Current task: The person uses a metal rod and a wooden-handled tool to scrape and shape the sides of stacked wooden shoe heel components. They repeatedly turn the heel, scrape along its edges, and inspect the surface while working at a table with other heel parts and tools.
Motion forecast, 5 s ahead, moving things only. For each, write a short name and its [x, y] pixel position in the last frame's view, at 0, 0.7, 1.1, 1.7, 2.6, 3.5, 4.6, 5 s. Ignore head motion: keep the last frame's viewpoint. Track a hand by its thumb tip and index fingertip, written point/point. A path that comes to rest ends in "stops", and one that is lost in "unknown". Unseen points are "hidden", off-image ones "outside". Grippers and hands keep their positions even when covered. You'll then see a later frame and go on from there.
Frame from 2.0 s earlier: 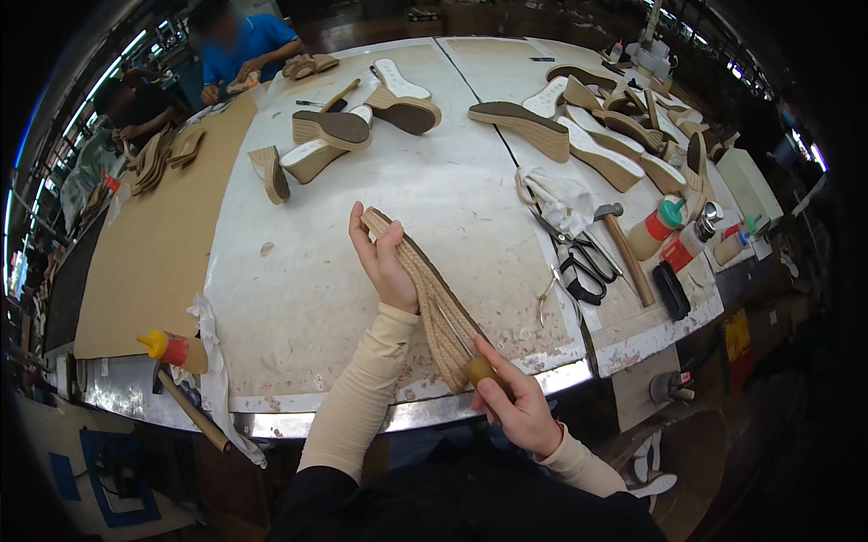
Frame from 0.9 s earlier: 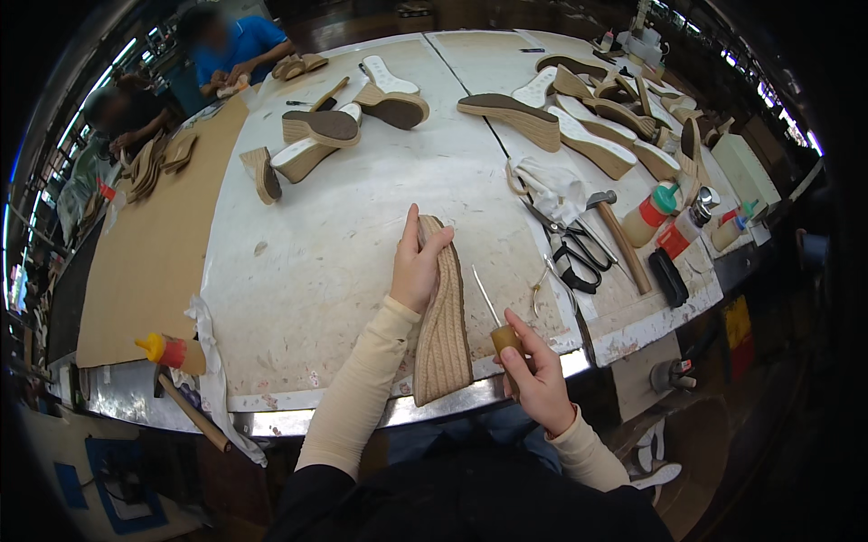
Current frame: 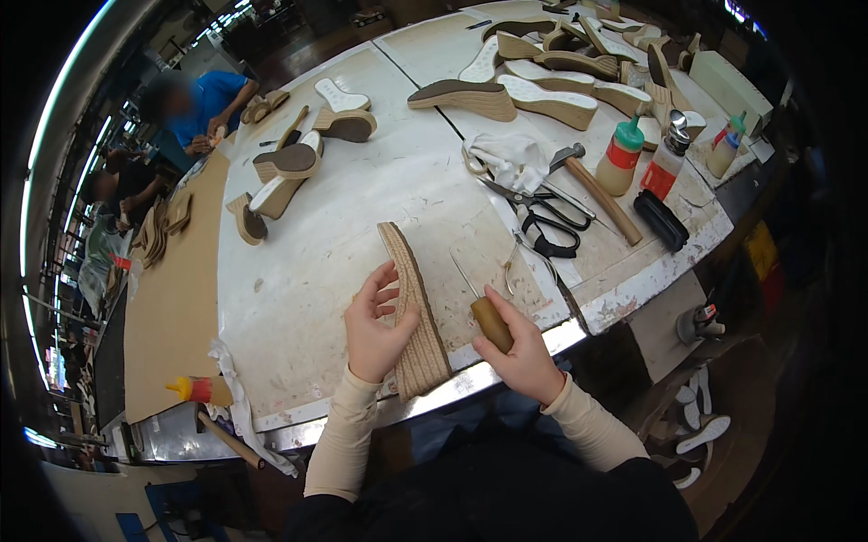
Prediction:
jute-wrapped wedge sole with white insole: [414, 314] [403, 300] [405, 306] [400, 306] [396, 309] [395, 320] [406, 319] [405, 318]
wooden-handled awl: [484, 312] [421, 332] stops
pointed silver metal rod: [571, 202] [571, 202] [578, 203] [536, 223] [465, 276] [429, 241] [415, 234] [402, 235]
left hand: [413, 305]/[393, 263] [413, 309]/[382, 276] [420, 337]/[393, 285] [401, 315]/[391, 313] [396, 312]/[387, 309] [402, 323]/[396, 309] stops
right hand: [480, 340]/[488, 288] [537, 273]/[537, 259] [601, 226]/[598, 214] [485, 245]/[481, 233] [419, 299]/[422, 289] [412, 295]/[407, 273] [404, 294]/[398, 262] [399, 292]/[394, 261]

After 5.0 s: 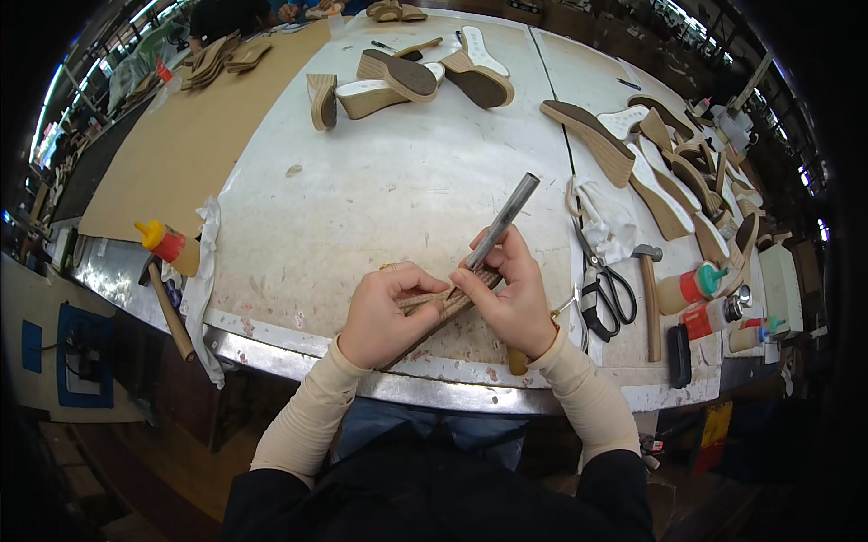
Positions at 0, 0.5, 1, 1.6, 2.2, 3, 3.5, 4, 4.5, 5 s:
jute-wrapped wedge sole with white insole: [445, 304] [447, 301] [448, 302] [448, 300] [415, 319] stops
pointed silver metal rod: [498, 226] [523, 230] [517, 247] [576, 221] [548, 257] [480, 280] [479, 281] [452, 251] [453, 240] [458, 250]
left hand: [437, 305]/[440, 292] [438, 301]/[440, 292] [441, 304]/[437, 293] [431, 292]/[433, 270] [387, 339]/[380, 300] [397, 318]/[400, 301] [396, 318]/[399, 303] [395, 316]/[397, 302] [405, 319]/[401, 301] [406, 318]/[401, 302]
right hand: [457, 277]/[473, 245] [471, 272]/[489, 239] [467, 278]/[489, 249] [526, 239]/[545, 220] [491, 269]/[519, 241] [426, 305]/[444, 283] [423, 305]/[443, 285] [407, 292]/[426, 262] [411, 289]/[430, 252] [411, 289]/[428, 262]

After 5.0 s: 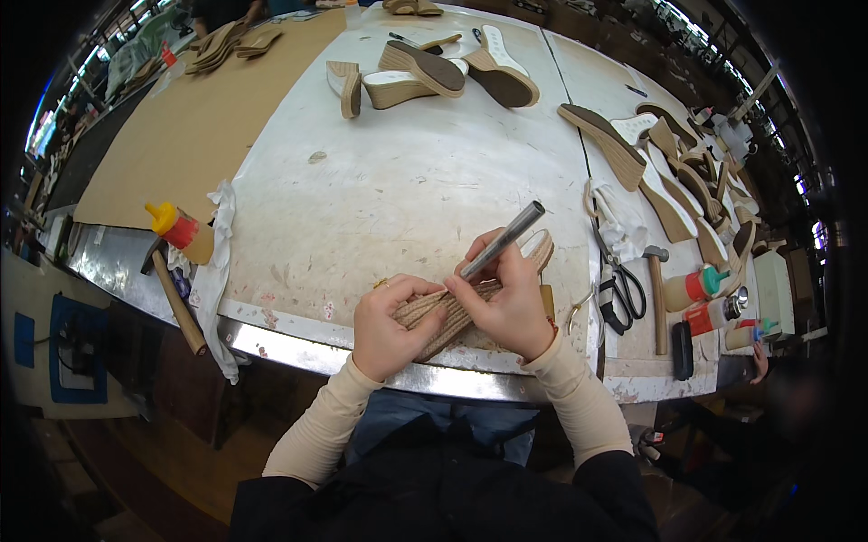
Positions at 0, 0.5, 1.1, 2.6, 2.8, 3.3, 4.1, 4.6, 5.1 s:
jute-wrapped wedge sole with white insole: [454, 312] [462, 305] [461, 305] [471, 306] [473, 305] [473, 306] [467, 312] [480, 308] [485, 298]
pointed silver metal rod: [498, 244] [609, 478] hidden [507, 351] [509, 345] [508, 344] [546, 285] [642, 326] [629, 340]
left hand: [440, 310]/[435, 293] [419, 290]/[430, 280] [416, 338]/[410, 306] [420, 335]/[425, 315] [419, 332]/[424, 314] [421, 336]/[423, 316] [428, 327]/[424, 318] [416, 312]/[421, 310] [451, 310]/[448, 299]
right hand: [450, 281]/[469, 255] [482, 451]/[482, 458] outside [446, 336]/[457, 335] [449, 334]/[460, 331] [447, 335]/[457, 329] [482, 298]/[503, 280] [609, 310]/[620, 308] [601, 326]/[610, 323]

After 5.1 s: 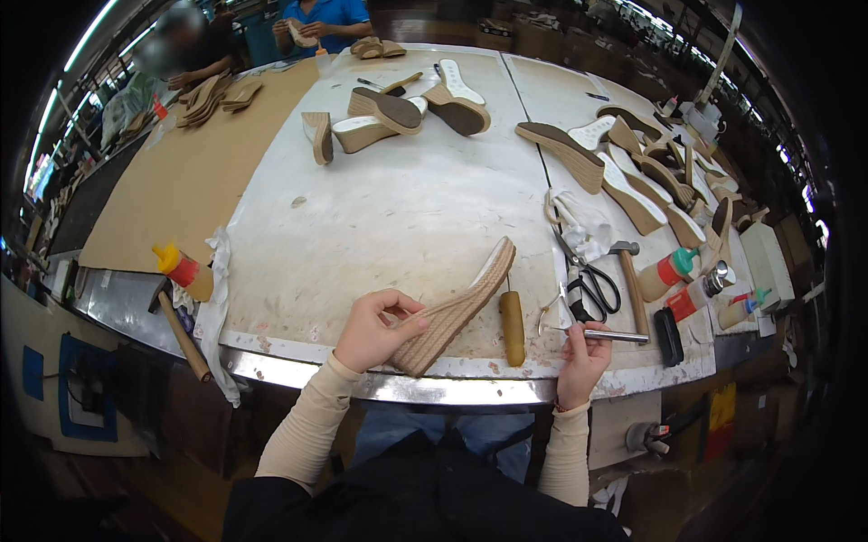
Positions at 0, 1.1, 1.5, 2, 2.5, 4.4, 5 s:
jute-wrapped wedge sole with white insole: [454, 312] [417, 308] [400, 335] [389, 334] [415, 333] [422, 287] [412, 257]
wooden-handled awl: [511, 314] [511, 314] [511, 314] [511, 314] [511, 314] [511, 314] [546, 317]
pointed silver metal rod: [608, 335] [606, 343] [608, 341] [589, 369] [580, 368] [628, 331] [628, 331]
left hand: [424, 325]/[420, 316] [421, 346]/[450, 245] [428, 379]/[439, 281] [441, 387]/[444, 320] [445, 372]/[458, 302] [436, 320]/[429, 259] [349, 214]/[427, 218]
right hand: [576, 326]/[586, 322] [571, 332]/[584, 328] [574, 331]/[585, 327] [549, 343]/[561, 342] [527, 353]/[541, 347] [571, 338]/[583, 322] [532, 320]/[546, 291]

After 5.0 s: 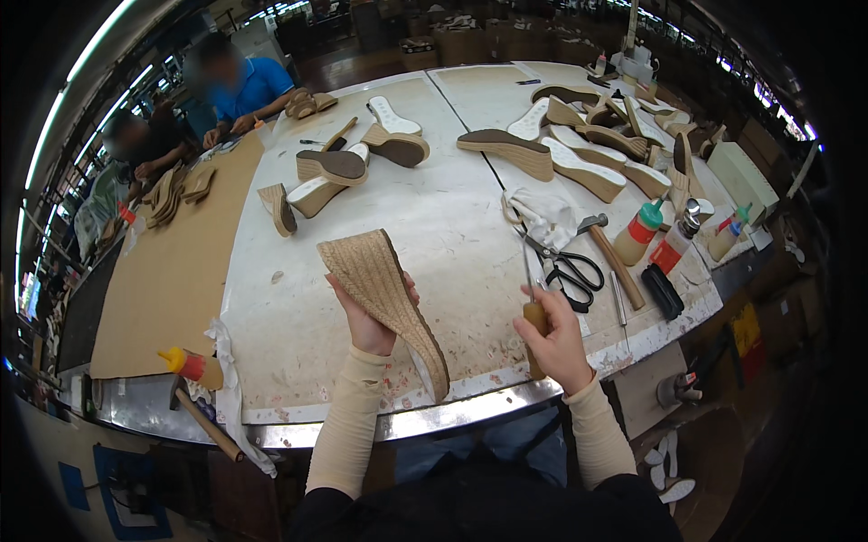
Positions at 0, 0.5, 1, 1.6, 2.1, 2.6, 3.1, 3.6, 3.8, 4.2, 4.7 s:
jute-wrapped wedge sole with white insole: [389, 301] [399, 311] [411, 335] [415, 345] [412, 344] [412, 346] [413, 346] [413, 345] [413, 345] [413, 347] [426, 354]
wooden-handled awl: [534, 316] [498, 351] [501, 325] [502, 338] stops
left hand: [321, 280]/[392, 261] [327, 285]/[392, 270] [418, 281]/[429, 293] [412, 374]/[399, 368] [415, 369]/[408, 369] [418, 372]/[413, 371] [418, 372]/[414, 368] [416, 372]/[412, 370] [415, 371]/[412, 369] [416, 373]/[412, 373] [399, 392]/[388, 359]
right hand: [518, 325]/[524, 292] [477, 371]/[483, 326] [508, 333]/[504, 300] [438, 368]/[434, 360] [432, 369]/[429, 361] [429, 367]/[427, 360] [432, 362]/[427, 354] [428, 361]/[426, 354] [429, 361]/[427, 354] [426, 363]/[425, 354] [458, 353]/[458, 322]

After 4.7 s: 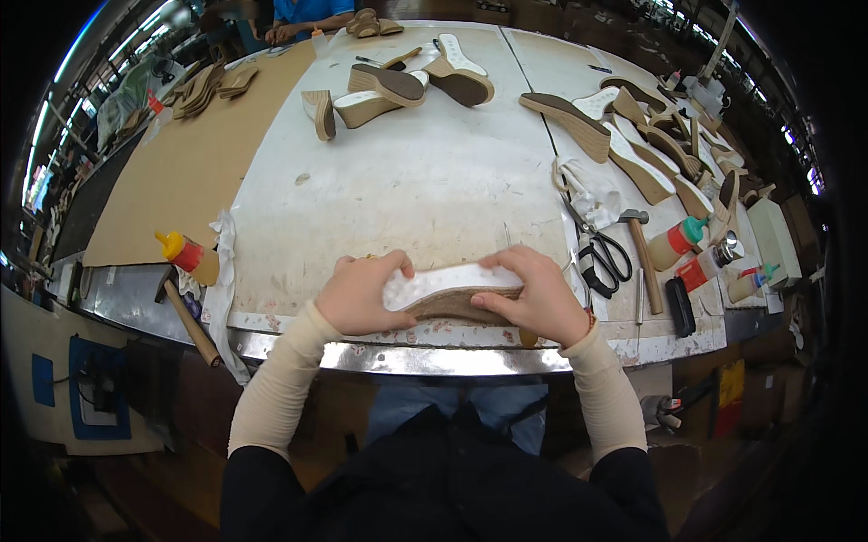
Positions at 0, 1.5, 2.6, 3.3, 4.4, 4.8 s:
jute-wrapped wedge sole with white insole: [445, 291] [429, 321] [438, 315] [436, 299] stops
pointed silver metal rod: [640, 298] [640, 298] [640, 298] [516, 237] [486, 218] [484, 218]
left hand: [405, 325]/[403, 287] [407, 301]/[400, 303] [402, 297]/[383, 247] [421, 279]/[360, 212] [437, 283]/[368, 219] [435, 286]/[368, 222]
right hand: [480, 298]/[488, 266] [422, 301]/[427, 301] [634, 311]/[647, 299] [478, 259]/[489, 241] [456, 247]/[465, 229] [454, 251]/[463, 231]

